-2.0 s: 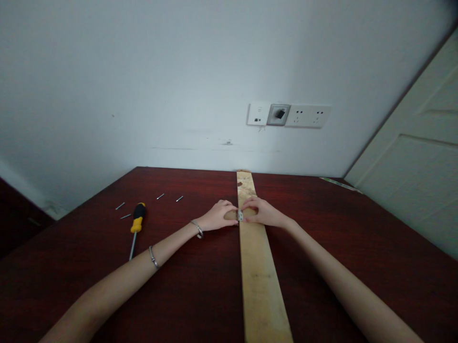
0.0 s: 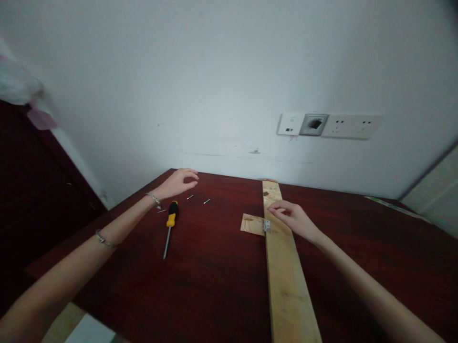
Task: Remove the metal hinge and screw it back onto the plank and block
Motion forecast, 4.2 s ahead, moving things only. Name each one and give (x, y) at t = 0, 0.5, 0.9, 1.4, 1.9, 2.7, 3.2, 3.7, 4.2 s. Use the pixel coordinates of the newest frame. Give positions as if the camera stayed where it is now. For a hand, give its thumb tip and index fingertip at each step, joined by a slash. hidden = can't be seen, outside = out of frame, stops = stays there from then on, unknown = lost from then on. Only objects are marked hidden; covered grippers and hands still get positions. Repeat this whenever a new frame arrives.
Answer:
silver screw: (162, 211) (162, 211) (162, 211) (163, 212) (188, 190) (264, 192) (262, 194) (260, 195) (261, 197)
left hand: (197, 183)/(198, 182) (156, 211)/(156, 210) (161, 213)/(161, 213) (160, 211)/(160, 215) (185, 192)/(185, 194) (263, 196)/(261, 198) (260, 199)/(259, 200) (260, 200)/(259, 202) (261, 202)/(260, 204)
right hand: (270, 210)/(268, 212) (261, 216)/(260, 218) (262, 218)/(260, 219) (266, 219)/(265, 221) (271, 216)/(267, 214) (267, 200)/(261, 200) (265, 198)/(260, 198) (263, 200)/(259, 201) (262, 202)/(259, 203)

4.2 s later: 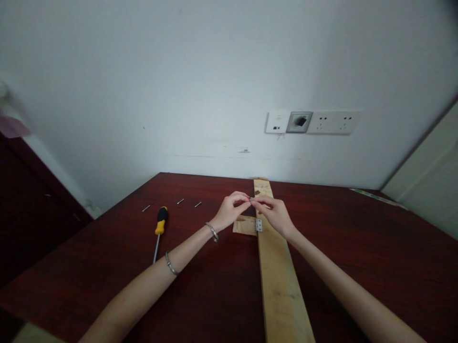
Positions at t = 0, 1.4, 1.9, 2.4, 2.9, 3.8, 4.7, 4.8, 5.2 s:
silver screw: (251, 198) (260, 209) (263, 214) (261, 219) stops
left hand: (251, 203)/(251, 205) (246, 203)/(248, 203) (244, 204)/(246, 203) (244, 203)/(245, 204) (243, 204)/(245, 204) (244, 204)/(245, 205) (243, 204)/(245, 204) (243, 204)/(245, 204) (231, 195)/(233, 194)
right hand: (252, 202)/(250, 203) (260, 209)/(261, 211) (263, 214)/(263, 215) (263, 217)/(261, 218) (262, 217)/(261, 218) (261, 219)/(260, 221) (260, 221)/(259, 218) (260, 222)/(259, 216) (262, 217)/(260, 217)

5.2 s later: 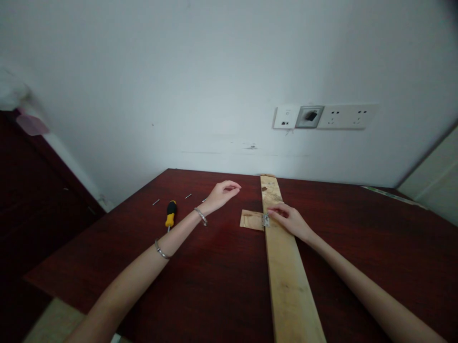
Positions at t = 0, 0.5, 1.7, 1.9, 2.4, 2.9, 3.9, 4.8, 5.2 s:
silver screw: (156, 202) (156, 202) (183, 184) (187, 182) (247, 186) (248, 191) (251, 195) stops
left hand: (238, 190)/(240, 189) (167, 190)/(169, 191) (162, 193)/(161, 196) (185, 183)/(185, 184) (248, 188)/(247, 189) (249, 191)/(248, 193) (252, 195)/(251, 197) stops
right hand: (269, 212)/(267, 212) (270, 211)/(269, 214) (269, 211)/(268, 216) (269, 211)/(268, 216) (269, 210)/(267, 214) (264, 204)/(261, 205) (251, 198)/(249, 199) stops

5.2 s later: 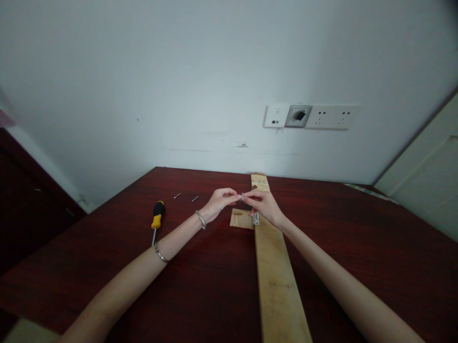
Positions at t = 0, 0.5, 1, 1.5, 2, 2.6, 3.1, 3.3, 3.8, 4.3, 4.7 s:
silver screw: (242, 195) (252, 201) (259, 216) (259, 220) stops
left hand: (242, 197)/(239, 198) (236, 190)/(232, 191) (229, 188)/(226, 191) (227, 190)/(225, 193) (227, 190)/(224, 193) (226, 190)/(224, 194) (220, 184)/(218, 185) (210, 185)/(208, 183) (191, 193)/(190, 192) (174, 197)/(174, 198) (178, 198)/(177, 198)
right hand: (241, 198)/(240, 200) (252, 203)/(253, 202) (260, 216)/(259, 217) (259, 219)/(258, 221) (259, 221)/(258, 224) (258, 222)/(258, 224) (267, 211)/(264, 210) (273, 207)/(270, 205) (272, 209)/(274, 204) (270, 208)/(271, 204) (271, 207)/(270, 205)

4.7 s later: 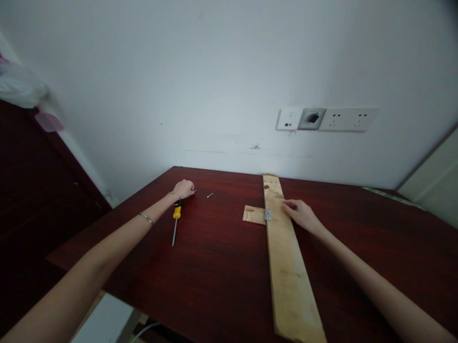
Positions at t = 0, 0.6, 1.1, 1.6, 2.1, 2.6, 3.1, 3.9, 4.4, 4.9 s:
silver screw: (194, 191) (215, 186) (239, 179) (265, 184) (263, 184) (271, 190) (270, 195) (270, 195) (268, 198) (266, 203)
left hand: (194, 193)/(193, 194) (194, 194)/(192, 194) (237, 181)/(237, 182) (263, 187)/(262, 189) (263, 189)/(262, 191) (262, 204)/(261, 193) (258, 229)/(261, 205) stops
right hand: (283, 205)/(281, 204) (282, 206)/(283, 202) (273, 190)/(270, 190) (265, 186)/(261, 188) (263, 187)/(260, 188) (269, 188)/(269, 191) (269, 194)/(270, 196) (270, 195)/(270, 198) (267, 198)/(267, 200) (266, 201)/(264, 203)

